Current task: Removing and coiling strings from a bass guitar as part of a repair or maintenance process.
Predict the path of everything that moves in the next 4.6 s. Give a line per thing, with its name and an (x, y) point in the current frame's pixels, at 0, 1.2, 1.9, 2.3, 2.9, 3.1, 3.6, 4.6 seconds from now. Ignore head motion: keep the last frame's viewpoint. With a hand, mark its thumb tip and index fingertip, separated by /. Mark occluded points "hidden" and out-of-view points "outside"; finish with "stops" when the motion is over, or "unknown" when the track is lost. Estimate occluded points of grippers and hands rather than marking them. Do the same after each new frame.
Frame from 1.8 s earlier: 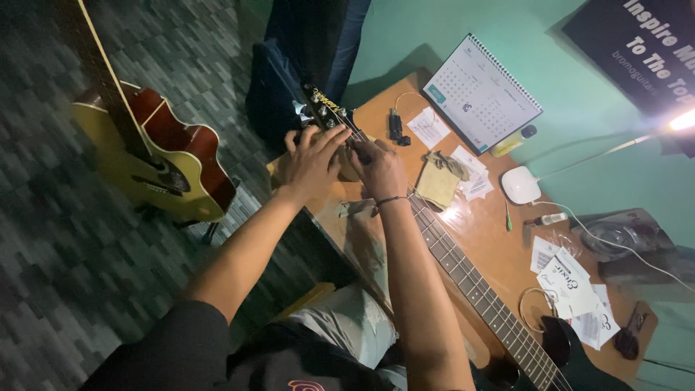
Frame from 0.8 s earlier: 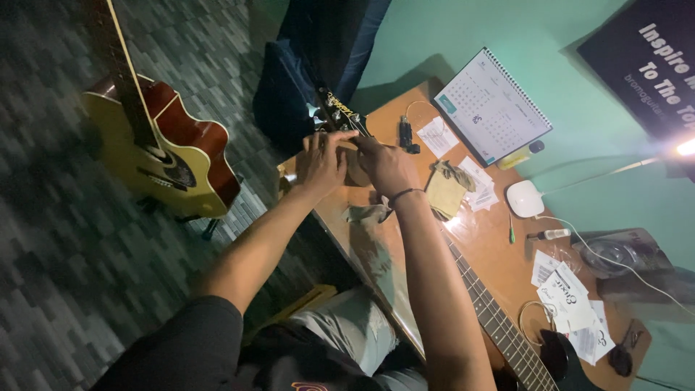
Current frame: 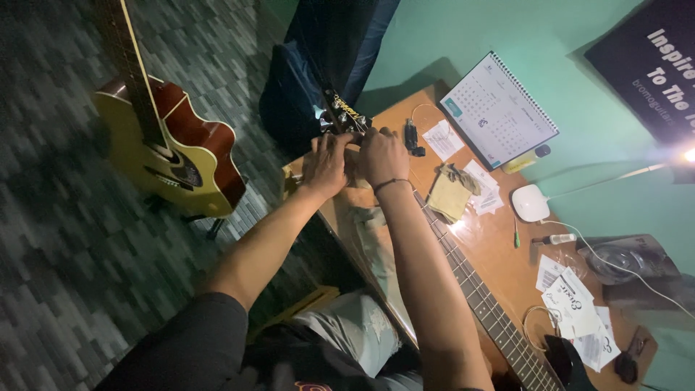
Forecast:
left hand: (339, 168)/(352, 140) (349, 163)/(355, 142) (323, 138)/(327, 114) (319, 118)/(322, 129) (322, 117)/(324, 139) (323, 131)/(317, 115) stops

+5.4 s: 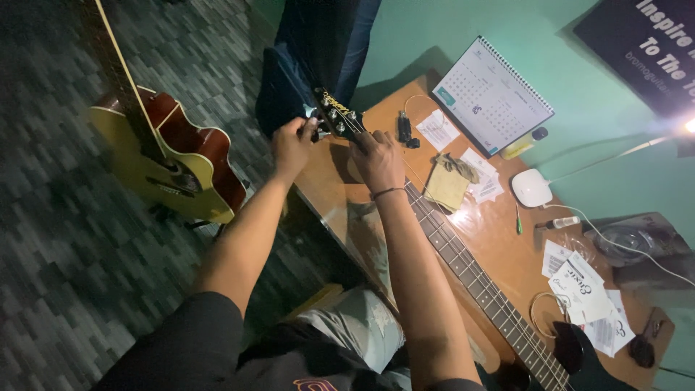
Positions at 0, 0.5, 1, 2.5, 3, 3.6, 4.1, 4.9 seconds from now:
left hand: (316, 121)/(315, 133) (316, 122)/(314, 130) (315, 120)/(315, 130) (318, 130)/(311, 116) (315, 124)/(309, 128) (315, 131)/(303, 119) (314, 127)/(305, 124) (315, 135)/(310, 116)

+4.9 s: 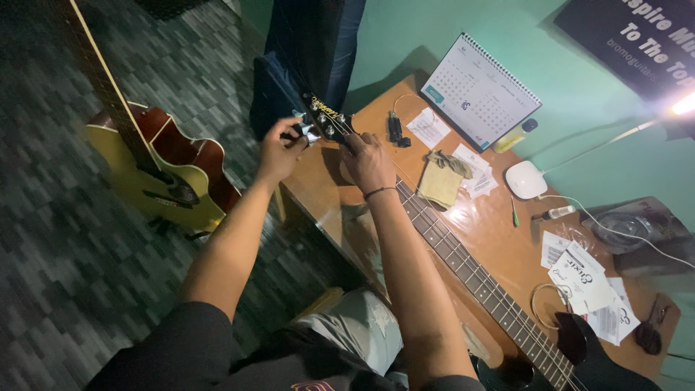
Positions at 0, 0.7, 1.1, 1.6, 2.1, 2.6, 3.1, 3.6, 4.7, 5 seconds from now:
left hand: (304, 139)/(297, 120) (302, 138)/(300, 121) (305, 132)/(296, 128) (301, 123)/(302, 135) (300, 122)/(304, 142) (302, 124)/(305, 135) (305, 125)/(302, 132) (304, 135)/(300, 122) (302, 137)/(299, 123) (303, 127)/(306, 136)

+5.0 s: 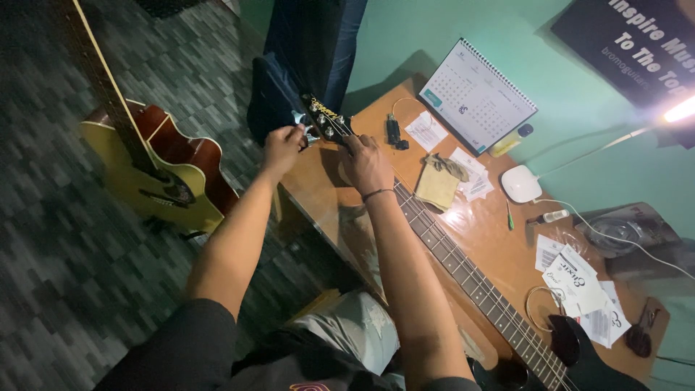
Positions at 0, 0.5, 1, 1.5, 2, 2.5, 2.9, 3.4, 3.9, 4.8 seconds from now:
left hand: (303, 128)/(305, 137) (305, 139)/(304, 121) (303, 133)/(297, 125) (301, 126)/(296, 129) (300, 125)/(303, 137) (300, 123)/(307, 138) (305, 131)/(302, 123) (303, 136)/(298, 125) (305, 135)/(295, 127) (302, 123)/(305, 138)

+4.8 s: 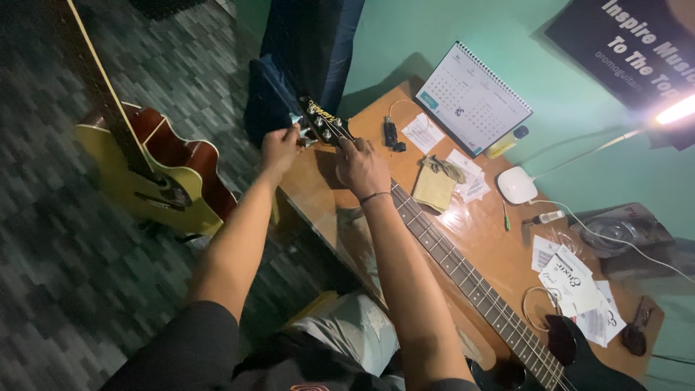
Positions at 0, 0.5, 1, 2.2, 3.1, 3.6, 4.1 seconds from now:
left hand: (300, 126)/(303, 141) (300, 127)/(298, 135) (305, 136)/(302, 132) (304, 134)/(301, 135) (302, 144)/(304, 125) stops

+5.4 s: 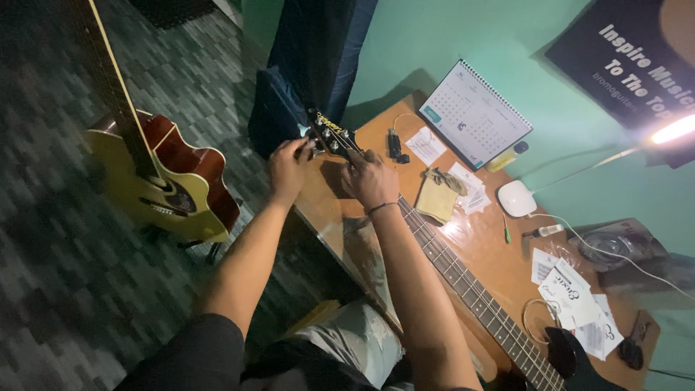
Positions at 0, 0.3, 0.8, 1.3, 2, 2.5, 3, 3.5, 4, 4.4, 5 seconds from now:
right hand: (343, 167)/(349, 157) (344, 165)/(348, 155) (343, 165)/(349, 158) (344, 166)/(348, 155) (347, 171)/(350, 159) (350, 174)/(359, 172) (373, 196)/(373, 185) (374, 199)/(374, 187) (371, 198)/(372, 188) (372, 197)/(372, 184) (367, 201)/(369, 187)

